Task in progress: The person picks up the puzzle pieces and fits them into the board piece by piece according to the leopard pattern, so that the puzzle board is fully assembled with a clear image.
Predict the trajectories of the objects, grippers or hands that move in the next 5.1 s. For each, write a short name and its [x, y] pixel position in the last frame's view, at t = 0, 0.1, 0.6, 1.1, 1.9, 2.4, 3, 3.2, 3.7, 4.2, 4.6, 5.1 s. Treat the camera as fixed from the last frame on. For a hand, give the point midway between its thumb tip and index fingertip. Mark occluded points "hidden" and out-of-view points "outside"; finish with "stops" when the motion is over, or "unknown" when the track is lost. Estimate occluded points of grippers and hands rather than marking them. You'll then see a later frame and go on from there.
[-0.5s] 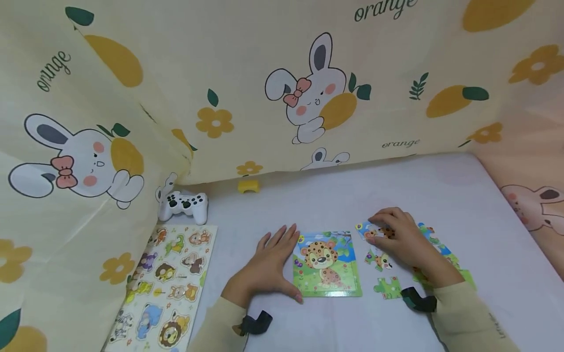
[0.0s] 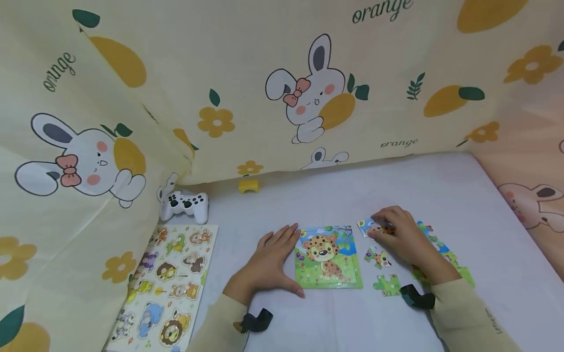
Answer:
leopard puzzle board: [328, 256] [327, 253] [326, 239] stops
puzzle piece with sky and yellow flower: [369, 228] [370, 230] [370, 228] [370, 223] [325, 226] [310, 226] [306, 222] stops
left hand: [308, 260] [308, 256] [307, 244] unknown
right hand: [375, 226] [376, 227] [375, 228] [378, 218] [336, 219] [323, 235] [308, 242] [307, 240] [328, 222] [394, 203] [419, 204] [391, 231]

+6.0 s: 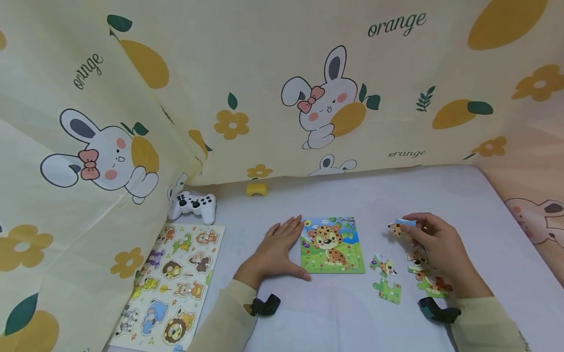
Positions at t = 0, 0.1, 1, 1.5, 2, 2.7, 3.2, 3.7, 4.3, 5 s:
puzzle piece with leopard forehead: [402, 228] [398, 227] [355, 229] [333, 225] stops
right hand: [408, 222] [405, 220] [368, 223] [346, 219] [337, 224] [329, 243] [339, 230] [392, 215] [453, 210] [427, 245]

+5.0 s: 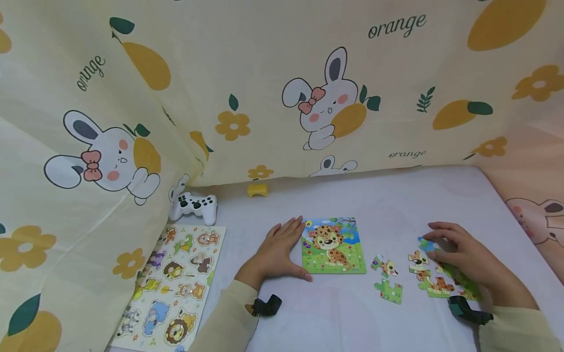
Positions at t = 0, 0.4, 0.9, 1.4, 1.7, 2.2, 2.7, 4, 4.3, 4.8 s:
puzzle piece with sky and leaves: [429, 244] [428, 243] [427, 239] [425, 235] [418, 229] [394, 232] [364, 235] [348, 227] stops
right hand: [428, 245] [426, 242] [424, 237] [428, 226] [424, 222] [397, 227] [372, 227] [358, 222] [376, 220] [400, 225]

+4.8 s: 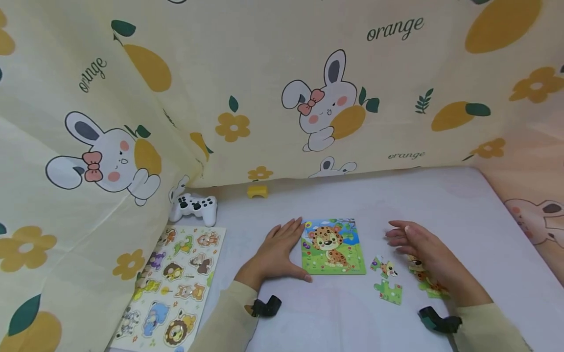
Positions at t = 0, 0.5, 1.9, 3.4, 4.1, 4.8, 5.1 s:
puzzle piece with flowers and leopard cheek: [383, 267] [382, 266] [370, 248] [316, 239] [316, 243] stops
right hand: [399, 226] [381, 258] [382, 244] [326, 241] [326, 240] [378, 221] [405, 221]

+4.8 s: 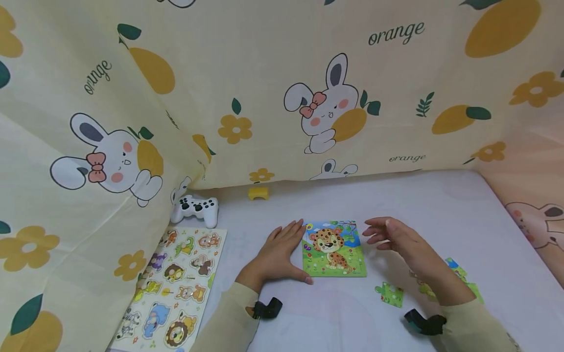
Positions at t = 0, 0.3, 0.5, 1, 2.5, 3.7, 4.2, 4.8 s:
puzzle piece with leopard muzzle: [420, 265] [420, 265] [420, 265] [420, 265] [398, 249] [329, 242] [331, 246] [331, 246]
right hand: [379, 223] [406, 223] [426, 225] [445, 230] [400, 245] [338, 240] [335, 246] [332, 261]

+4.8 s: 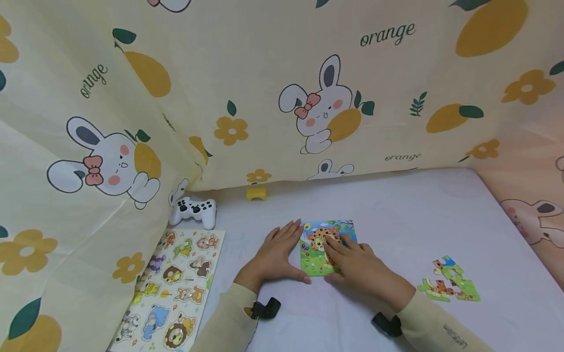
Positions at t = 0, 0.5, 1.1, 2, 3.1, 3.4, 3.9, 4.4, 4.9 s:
puzzle piece with blue sky and grass: [447, 266] [447, 266] [447, 266] [447, 268] [417, 247] [397, 247] [365, 244] [347, 243] [347, 243]
right hand: [329, 260] [352, 243] [453, 226] [447, 266] [425, 243] [408, 241] [374, 240] [353, 241] [353, 240]

